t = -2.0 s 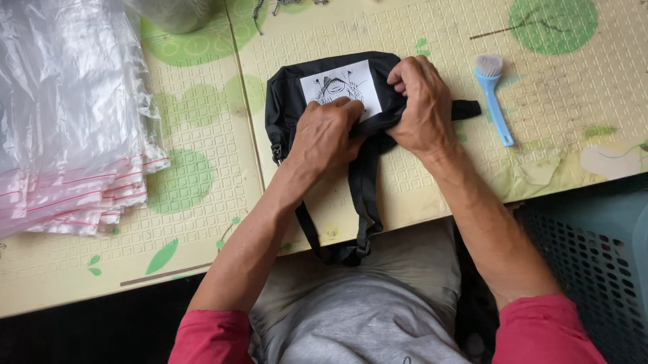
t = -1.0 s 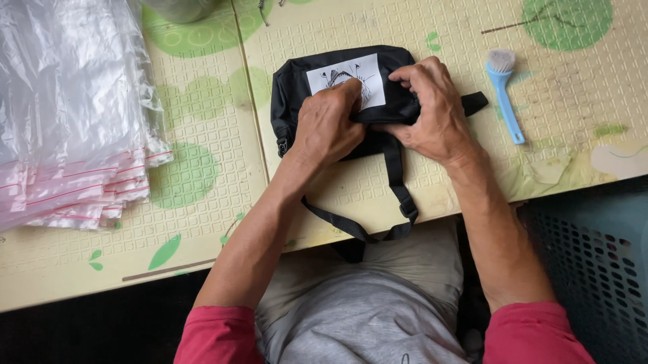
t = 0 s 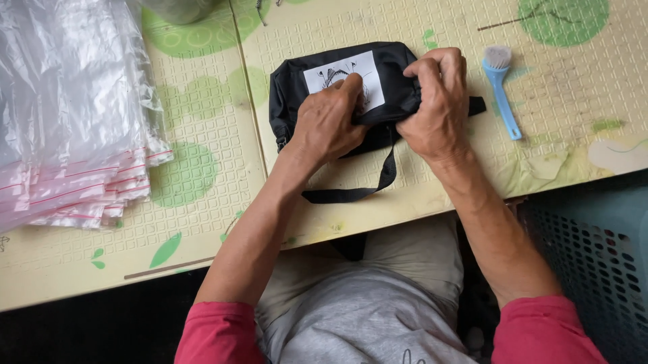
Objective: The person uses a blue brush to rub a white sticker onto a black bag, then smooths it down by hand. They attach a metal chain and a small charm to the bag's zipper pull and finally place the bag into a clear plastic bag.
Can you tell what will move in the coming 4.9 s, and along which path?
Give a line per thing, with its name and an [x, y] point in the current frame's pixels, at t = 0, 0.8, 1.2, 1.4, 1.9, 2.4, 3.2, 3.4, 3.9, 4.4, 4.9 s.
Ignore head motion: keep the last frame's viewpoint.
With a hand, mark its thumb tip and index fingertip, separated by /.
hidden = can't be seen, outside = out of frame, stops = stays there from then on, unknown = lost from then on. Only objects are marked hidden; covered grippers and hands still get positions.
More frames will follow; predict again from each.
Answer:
left hand: [358, 119]/[350, 102] [365, 124]/[350, 117] [286, 42]/[320, 66] [273, 43]/[312, 70] [269, 45]/[307, 73] [272, 48]/[304, 74] [281, 46]/[306, 74] [282, 47]/[307, 76] [307, 62]/[306, 80] [367, 128]/[342, 97] [380, 130]/[368, 126]
right hand: [409, 89]/[411, 76] [420, 116]/[419, 72] [320, 152]/[325, 154] [298, 157]/[310, 161] [296, 143]/[294, 143] [295, 144]/[287, 143] [289, 130]/[285, 137] [302, 126]/[301, 143] [341, 145]/[348, 162] [417, 114]/[427, 111] [407, 125]/[416, 72]

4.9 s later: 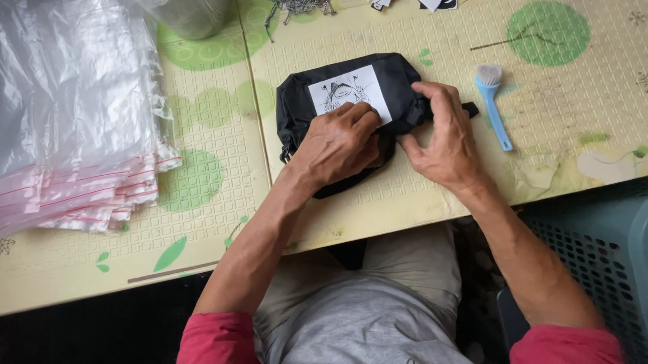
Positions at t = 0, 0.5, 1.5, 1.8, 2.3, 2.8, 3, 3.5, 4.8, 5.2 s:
left hand: [380, 138]/[368, 134] [367, 136]/[364, 138] [372, 138]/[371, 137] [374, 139]/[373, 135] [374, 139]/[374, 138] [376, 141]/[373, 134] [377, 134]/[371, 137] [382, 143]/[375, 141] [380, 143]/[381, 135] [378, 154]/[385, 147]
right hand: [405, 134]/[413, 84] [417, 104]/[414, 78] [423, 114]/[410, 80] [420, 126]/[414, 79] [418, 113]/[417, 81] [423, 119]/[412, 84] [429, 125]/[420, 82] [413, 91]/[421, 91] [388, 147]/[398, 150] [395, 151]/[397, 158]

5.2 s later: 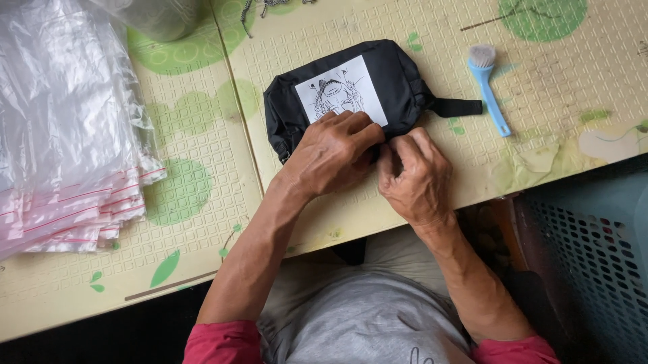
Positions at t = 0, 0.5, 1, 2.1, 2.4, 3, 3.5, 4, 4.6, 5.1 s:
left hand: [370, 151]/[376, 144] [368, 149]/[369, 152] [368, 156]/[364, 158] [362, 127]/[335, 72] [345, 104]/[324, 68] [338, 103]/[313, 64] [337, 100]/[312, 61] [337, 99]/[312, 60] [335, 100]/[310, 59] [322, 82]/[298, 46]
right hand: [388, 147]/[391, 154] [415, 138]/[423, 151] [412, 136]/[430, 141] [348, 106]/[336, 62] [347, 104]/[336, 59] outside outside outside outside outside

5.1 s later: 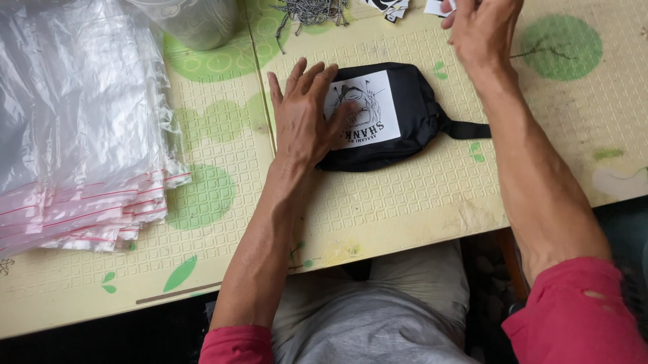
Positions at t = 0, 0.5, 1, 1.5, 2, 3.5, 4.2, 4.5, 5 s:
small NAWRI sticker: [451, 5] [345, 79] [345, 89] [344, 91] [342, 94] [349, 107] [348, 109] [346, 91] [353, 99]
left hand: [355, 102]/[335, 66] [331, 82]/[327, 63] [335, 91]/[334, 64] [329, 88]/[332, 73] [328, 86]/[327, 78] [313, 96]/[308, 81] [329, 94]/[333, 76] [327, 81]/[344, 76] [344, 97]/[355, 86]
right hand: outside [345, 81]/[351, 59] [353, 92]/[361, 56] [354, 89]/[359, 70] [352, 95]/[360, 71] [362, 110]/[358, 93] [361, 104]/[352, 93] [361, 98]/[358, 64] [370, 80]/[368, 61]

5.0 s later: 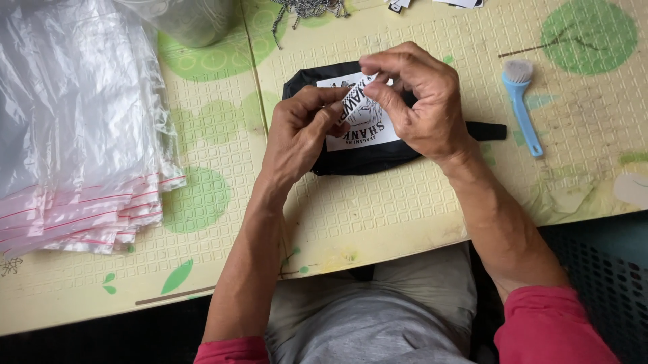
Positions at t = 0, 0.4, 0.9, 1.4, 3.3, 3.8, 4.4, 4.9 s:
small NAWRI sticker: [354, 98] [355, 112] [351, 109] [337, 110] stops
metal ball chain: hidden hidden hidden hidden hidden hidden [278, 29] [334, 90]
left hand: [338, 103]/[351, 89] [338, 107]/[334, 84] [302, 101]/[291, 77] [294, 103]/[293, 80] [278, 89]/[274, 71] [283, 88]/[274, 68] [281, 58]/[263, 60] [325, 98]/[303, 88]
right hand: [365, 85]/[362, 64] [353, 110]/[346, 107] [356, 108]/[347, 86] [346, 117]/[348, 88] outside unknown

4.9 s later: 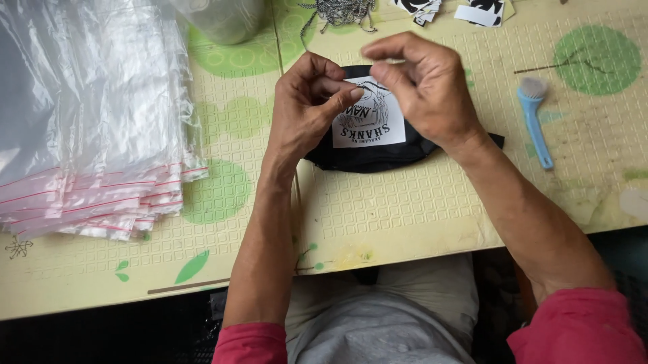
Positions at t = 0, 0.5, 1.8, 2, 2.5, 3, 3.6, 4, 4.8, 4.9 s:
metal ball chain: [371, 86] [366, 93] [374, 116] [374, 119] [378, 120] [376, 121] [376, 121] [378, 108] [468, 138] [467, 144]
left hand: [361, 94]/[340, 82] [359, 86]/[341, 82] [357, 100]/[355, 75] [362, 104]/[359, 80] [364, 118]/[364, 83] [364, 116]/[362, 83] [365, 112]/[360, 86] [372, 104]/[364, 85] [435, 157]/[437, 138] [434, 158]/[434, 140]
right hand: [372, 67]/[365, 56] [364, 94]/[370, 85] [372, 114]/[383, 91] [371, 116]/[382, 94] [381, 118]/[382, 99] [376, 118]/[379, 103] [376, 120]/[379, 107] [383, 102]/[381, 92] [476, 135]/[476, 136] [475, 142]/[475, 144]

